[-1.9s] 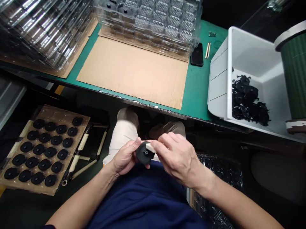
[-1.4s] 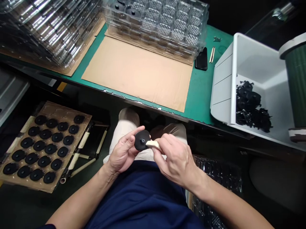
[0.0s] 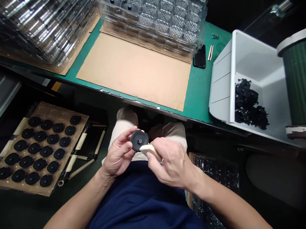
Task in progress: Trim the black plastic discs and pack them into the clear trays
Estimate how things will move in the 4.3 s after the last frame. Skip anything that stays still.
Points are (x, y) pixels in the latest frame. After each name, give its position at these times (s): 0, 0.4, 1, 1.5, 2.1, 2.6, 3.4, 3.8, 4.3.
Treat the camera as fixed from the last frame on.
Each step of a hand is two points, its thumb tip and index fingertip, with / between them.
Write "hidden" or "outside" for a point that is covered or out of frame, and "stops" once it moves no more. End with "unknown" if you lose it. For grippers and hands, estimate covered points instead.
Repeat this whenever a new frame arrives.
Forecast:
black plastic disc: (139, 141) (142, 150) (141, 156) (138, 138) (139, 141) (140, 148) (138, 139) (136, 141) (143, 141)
small cream sponge wedge: (149, 150) (151, 145) (141, 148) (148, 145) (151, 138) (147, 144) (143, 146) (148, 140) hidden
left hand: (133, 143)/(134, 128) (137, 138)/(146, 136) (140, 138)/(150, 147) (135, 143)/(133, 126) (131, 138)/(136, 128) (133, 138)/(142, 134) (136, 146)/(134, 130) (130, 144)/(131, 128) (137, 142)/(139, 133)
right hand: (152, 150)/(158, 159) (154, 149)/(157, 154) (147, 151)/(143, 146) (150, 146)/(157, 155) (153, 146)/(159, 154) (150, 146)/(155, 151) (144, 147)/(152, 154) (149, 142)/(155, 150) (149, 143)/(151, 150)

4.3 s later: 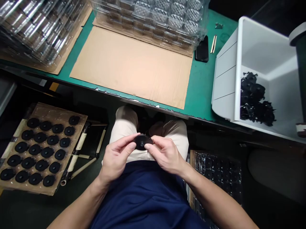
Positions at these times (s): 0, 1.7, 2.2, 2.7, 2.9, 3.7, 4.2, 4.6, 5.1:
small cream sponge wedge: hidden (160, 127) (171, 69) stops
right hand: (148, 145)/(150, 152) (155, 124)/(152, 117) (175, 91)/(178, 78) (194, 78)/(195, 70) (199, 54)/(202, 52) (197, 46)/(206, 46) (195, 47)/(205, 48) stops

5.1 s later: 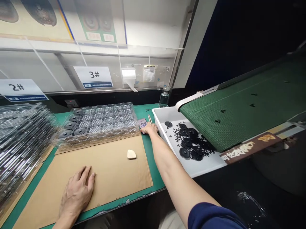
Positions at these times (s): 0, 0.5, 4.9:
right hand: (142, 128)/(148, 124) (145, 140)/(150, 132) outside

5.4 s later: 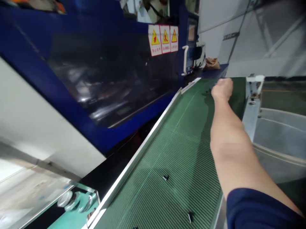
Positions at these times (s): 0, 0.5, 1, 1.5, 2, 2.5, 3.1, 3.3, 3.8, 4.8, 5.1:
right hand: (224, 79)/(221, 81) (131, 159)/(133, 164) unknown

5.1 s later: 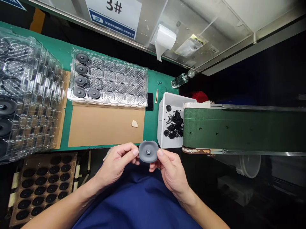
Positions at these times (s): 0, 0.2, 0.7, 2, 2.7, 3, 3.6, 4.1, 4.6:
black plastic disc: (148, 152) (148, 152) (146, 155) (145, 160) (143, 161) (145, 159) (140, 157) (138, 154) (137, 155)
left hand: (139, 150)/(137, 161) (136, 153)/(137, 162) (137, 156)/(135, 167) (135, 160)/(129, 174) (140, 159)/(132, 171) (140, 163)/(136, 173) (134, 161)/(132, 173) (132, 160)/(133, 171) (132, 159)/(132, 170)
right hand: (158, 150)/(150, 163) (157, 151)/(149, 164) (154, 154)/(146, 166) (153, 160)/(145, 177) (152, 163)/(146, 178) (153, 157)/(146, 173) (148, 153)/(142, 172) (144, 152)/(141, 166) (146, 150)/(138, 169)

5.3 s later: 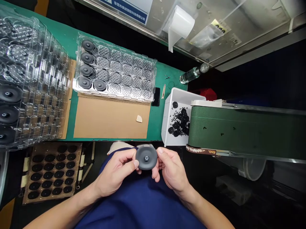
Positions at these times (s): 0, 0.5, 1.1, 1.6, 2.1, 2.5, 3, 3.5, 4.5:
small cream sponge wedge: (139, 118) (139, 118) (139, 118) (139, 118) (139, 118) (139, 118) (139, 118) (138, 120) (128, 156)
black plastic disc: (146, 158) (145, 159) (145, 161) (141, 166) (139, 160) (138, 145) (108, 152) (99, 164) (110, 160)
left hand: (142, 160)/(140, 172) (142, 161)/(137, 174) (137, 161)/(139, 168) (129, 157)/(138, 151) (131, 154)/(139, 146) (131, 154)/(132, 133) (109, 166)/(104, 139) (97, 181)/(95, 149) (109, 177)/(107, 144)
right hand: (157, 148)/(154, 166) (152, 152)/(151, 164) (156, 156)/(151, 165) (152, 174)/(147, 163) (150, 168)/(146, 156) (145, 143)/(144, 157) (132, 129)/(132, 132) (138, 122)/(138, 118) (130, 168)/(125, 170)

